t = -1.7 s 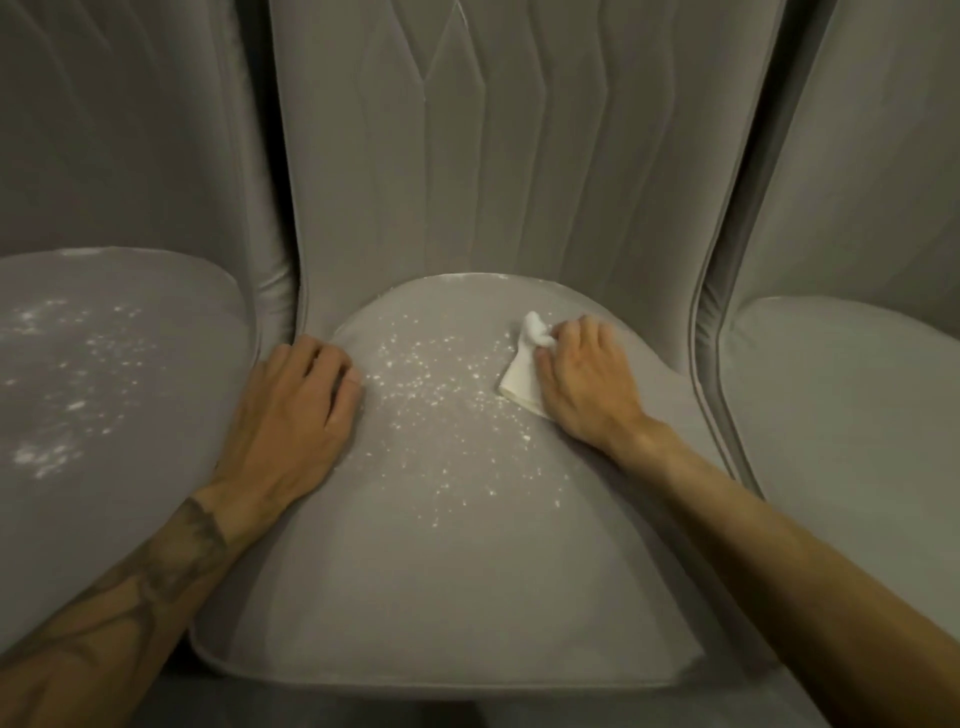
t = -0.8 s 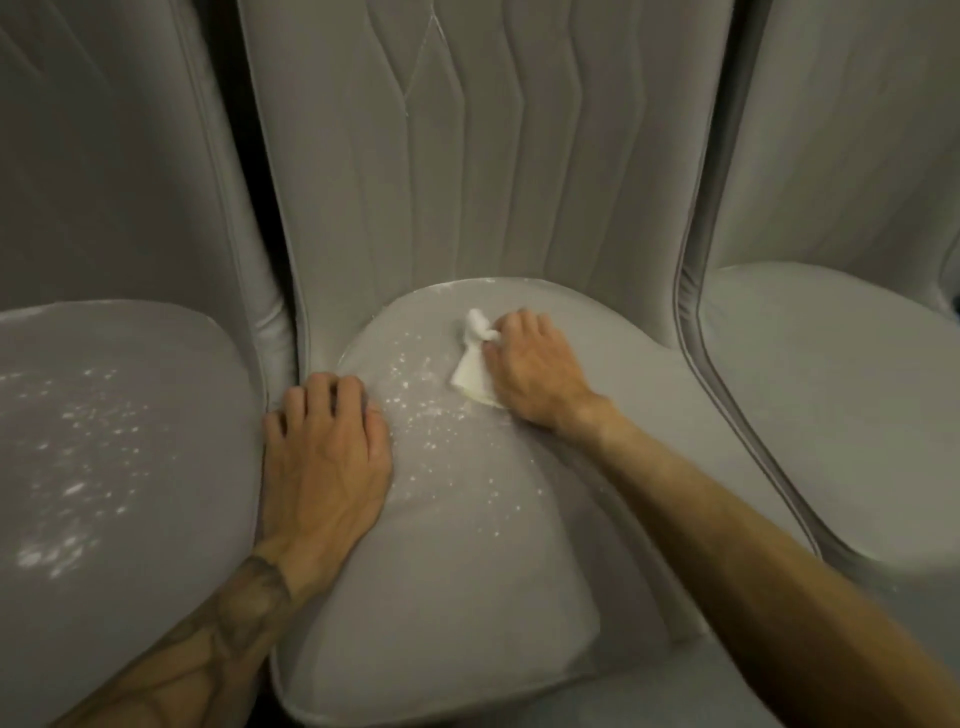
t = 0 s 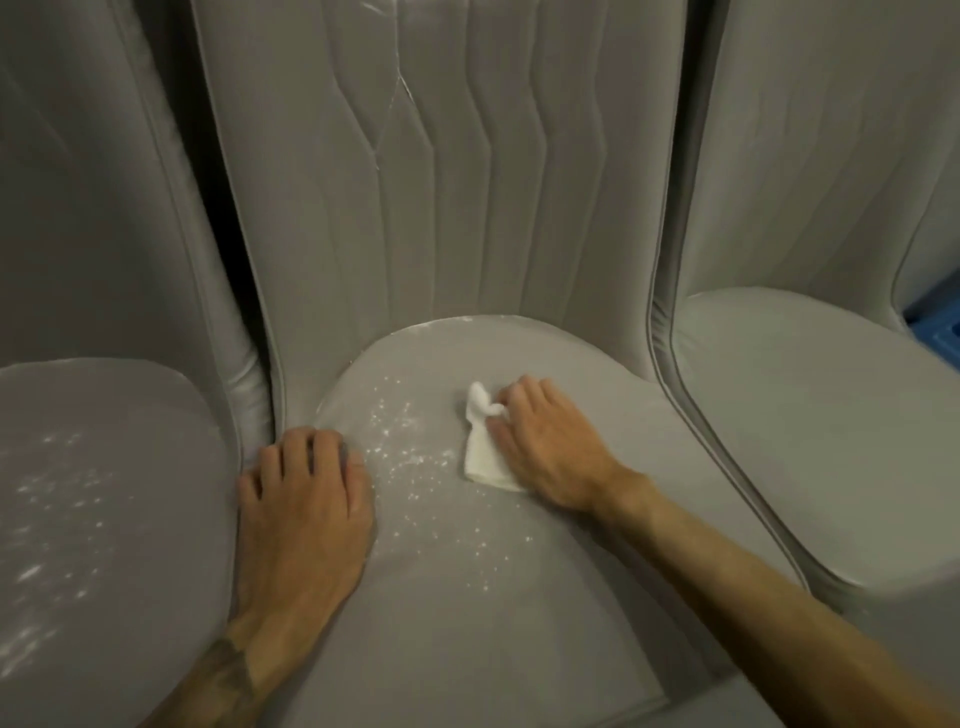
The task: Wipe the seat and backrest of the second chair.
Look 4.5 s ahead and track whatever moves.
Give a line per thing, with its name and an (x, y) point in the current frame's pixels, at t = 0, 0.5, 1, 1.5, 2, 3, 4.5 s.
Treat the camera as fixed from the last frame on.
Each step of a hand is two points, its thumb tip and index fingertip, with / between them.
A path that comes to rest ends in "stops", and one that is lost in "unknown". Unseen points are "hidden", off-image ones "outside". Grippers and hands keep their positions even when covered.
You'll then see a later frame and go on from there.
white wiping cloth: (483, 440) (547, 444) (623, 440) (615, 514) (457, 569) (502, 387) (339, 435)
left hand: (343, 470)/(330, 472) (342, 469)/(329, 471) (328, 495)/(324, 478) (325, 496)/(323, 463) (325, 495)/(326, 469) (320, 493)/(327, 468) (295, 498)/(297, 509)
right hand: (497, 414)/(507, 418) (565, 423)/(570, 417) (659, 421)/(663, 425) (652, 499)/(643, 495) (481, 536)/(488, 527) (526, 365)/(538, 362) (344, 410)/(360, 401)

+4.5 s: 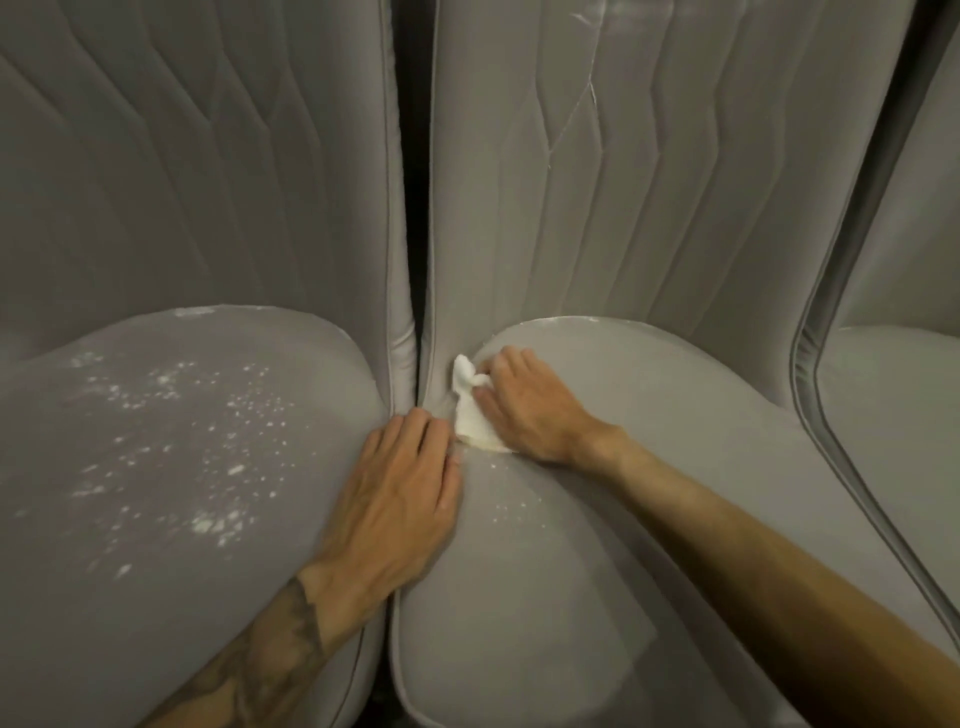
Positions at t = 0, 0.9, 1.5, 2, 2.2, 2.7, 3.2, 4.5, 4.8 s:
white wiping cloth: (471, 407) (505, 425) (408, 654) (404, 719) (514, 695) (414, 723) outside (711, 618) (759, 517)
left hand: (442, 453)/(440, 463) (390, 457)/(389, 450) (387, 456)/(387, 450) (400, 465)/(385, 454) (411, 510)/(393, 497) (418, 525)/(402, 505) (421, 526)/(405, 500) (411, 520)/(400, 499) (428, 506)/(415, 482)
right hand: (482, 385)/(492, 380) (519, 402)/(532, 395) (413, 601)/(427, 591) (413, 672)/(421, 643) (532, 657)/(536, 629) (436, 698)/(457, 661) (512, 698)/(519, 659) (740, 598)/(748, 591) (806, 504)/(820, 516)

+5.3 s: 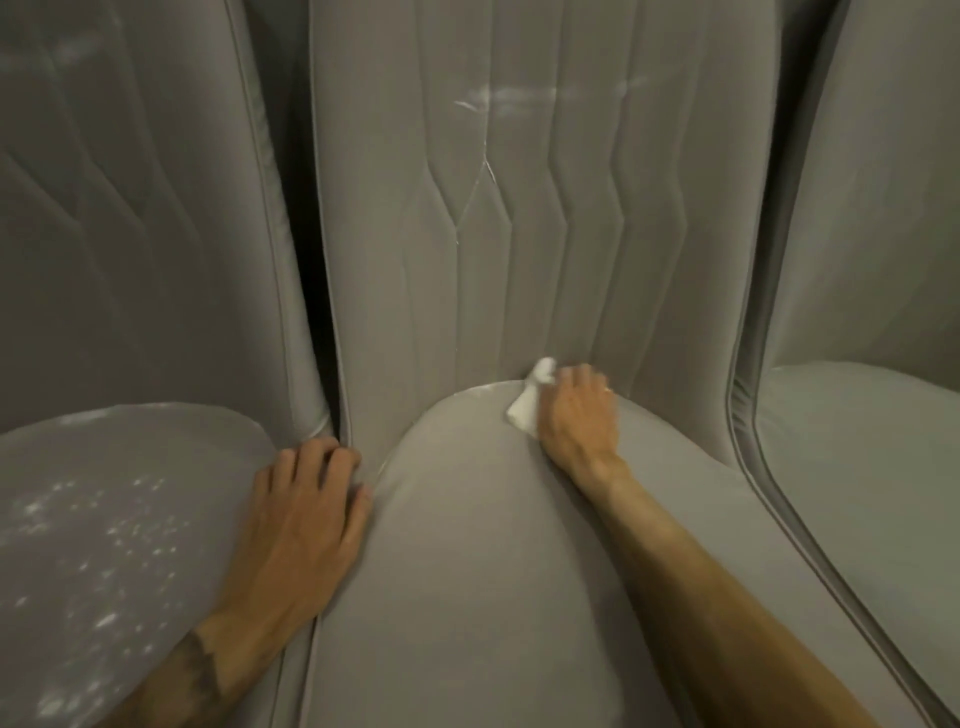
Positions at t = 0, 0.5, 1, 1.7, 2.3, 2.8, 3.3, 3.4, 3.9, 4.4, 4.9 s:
white wiping cloth: (530, 399) (506, 402) (525, 395) (486, 399) (434, 425) (512, 401) (451, 418) (460, 413) (426, 447) (534, 421) (559, 225)
left hand: (355, 489)/(345, 472) (357, 490)/(348, 471) (356, 490)/(347, 468) (359, 491)/(348, 469) (358, 492)/(346, 468) (358, 493)/(346, 468) (357, 491)/(348, 468) (359, 492)/(349, 467) (356, 493)/(347, 467) (361, 490)/(347, 467) (360, 286)/(341, 239)
right hand: (555, 386)/(557, 382) (534, 381)/(533, 383) (558, 378)/(563, 382) (516, 382)/(520, 380) (455, 407)/(458, 406) (536, 384)/(534, 385) (461, 395)/(470, 394) (468, 392)/(481, 390) (428, 427)/(438, 418) (556, 402)/(561, 405) (587, 205)/(591, 199)

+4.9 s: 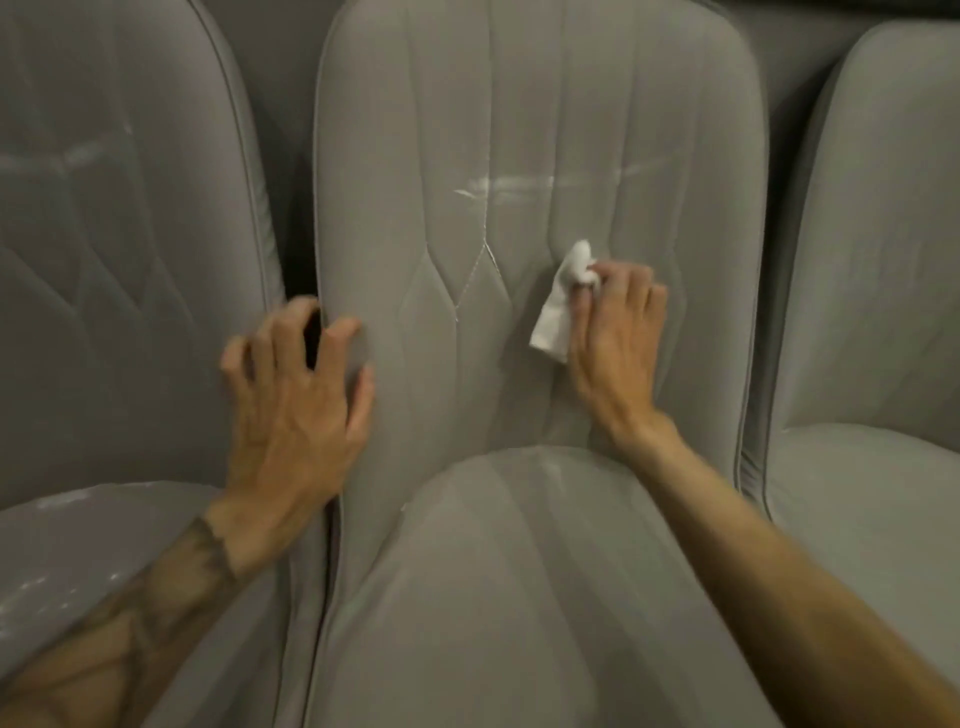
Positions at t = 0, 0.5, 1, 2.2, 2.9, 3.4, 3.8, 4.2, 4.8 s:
white wiping cloth: (558, 305) (623, 145) (589, 128) (551, 89) (499, 131) (454, 100) (549, 110) (611, 125) (508, 300)
left hand: (357, 371)/(339, 324) (387, 231)/(371, 149) (381, 230)/(367, 151) (368, 235)/(362, 156) (367, 232)/(364, 154) (365, 232)/(358, 151) stops
right hand: (586, 287)/(589, 279) (646, 128)/(665, 111) (616, 110)/(636, 98) (582, 73)/(601, 61) (517, 122)/(532, 106) (480, 91)/(497, 77) (578, 106)/(599, 94) (637, 121)/(658, 111) (526, 295)/(540, 274)

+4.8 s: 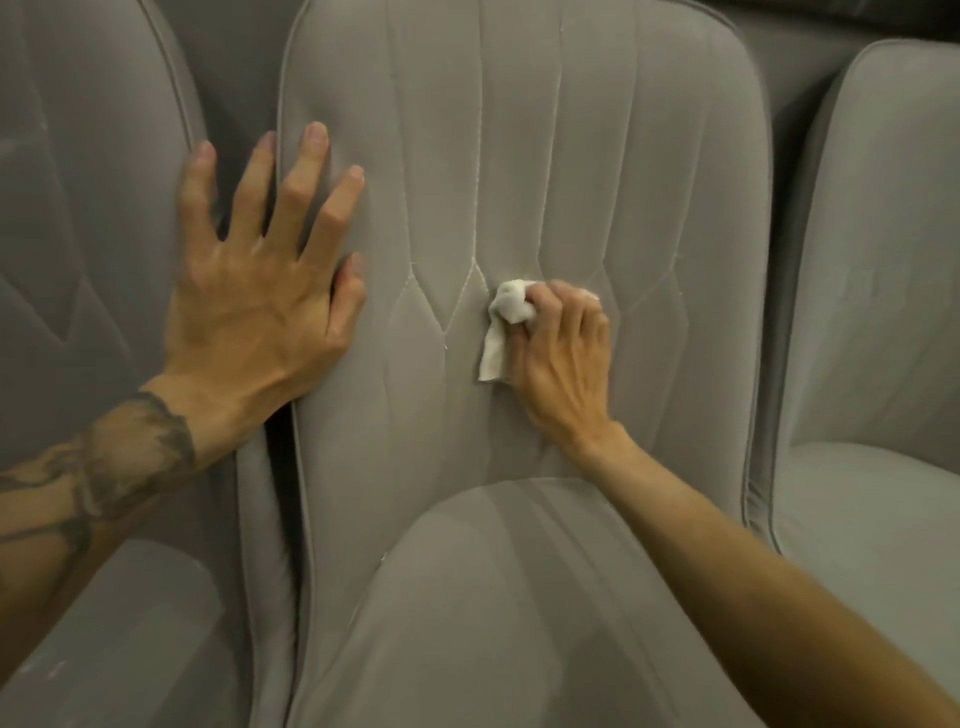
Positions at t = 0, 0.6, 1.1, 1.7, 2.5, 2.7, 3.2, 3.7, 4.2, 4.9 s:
white wiping cloth: (502, 323) (557, 271) (392, 264) (471, 274) (516, 383) (494, 378) (406, 409) (450, 472) (451, 510) (380, 591)
left hand: (342, 249)/(327, 156) (340, 247)/(323, 156) (335, 244)/(329, 162) (327, 243)/(326, 162) (330, 245)/(322, 160) (335, 321)/(327, 237) (335, 421)/(329, 348) (333, 418)/(325, 348) (336, 420)/(329, 348) (324, 508)/(319, 429)
right hand: (522, 318)/(536, 294) (581, 274)/(603, 266) (413, 254)/(428, 234) (492, 266)/(507, 248) (538, 377)/(550, 356) (517, 370)/(531, 363) (417, 405)/(428, 390) (477, 452)/(478, 446) (482, 495)/(484, 484) (391, 558)/(406, 551)

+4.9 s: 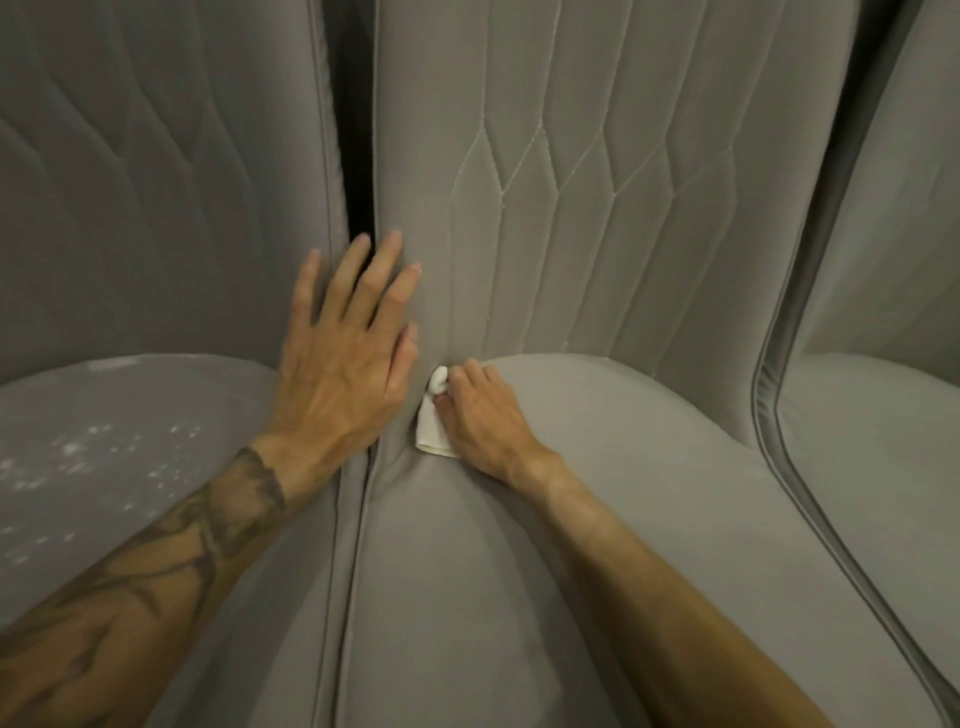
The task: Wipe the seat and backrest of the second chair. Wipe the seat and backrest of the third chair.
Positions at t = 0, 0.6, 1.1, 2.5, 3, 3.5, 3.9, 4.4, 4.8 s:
white wiping cloth: (432, 416) (646, 429) (335, 620) (142, 470) (211, 449) (183, 517) (214, 563) (42, 637) outside
left hand: (402, 323)/(399, 260) (416, 571)/(420, 523) (288, 691)/(302, 638) outside outside outside outside outside outside
right hand: (443, 390)/(454, 390) (682, 414)/(685, 430) (344, 581)/(356, 578) (163, 450)/(176, 440) (222, 430)/(251, 425) (186, 497)/(233, 491) (230, 550)/(262, 541) (62, 634)/(89, 612) outside/(11, 674)

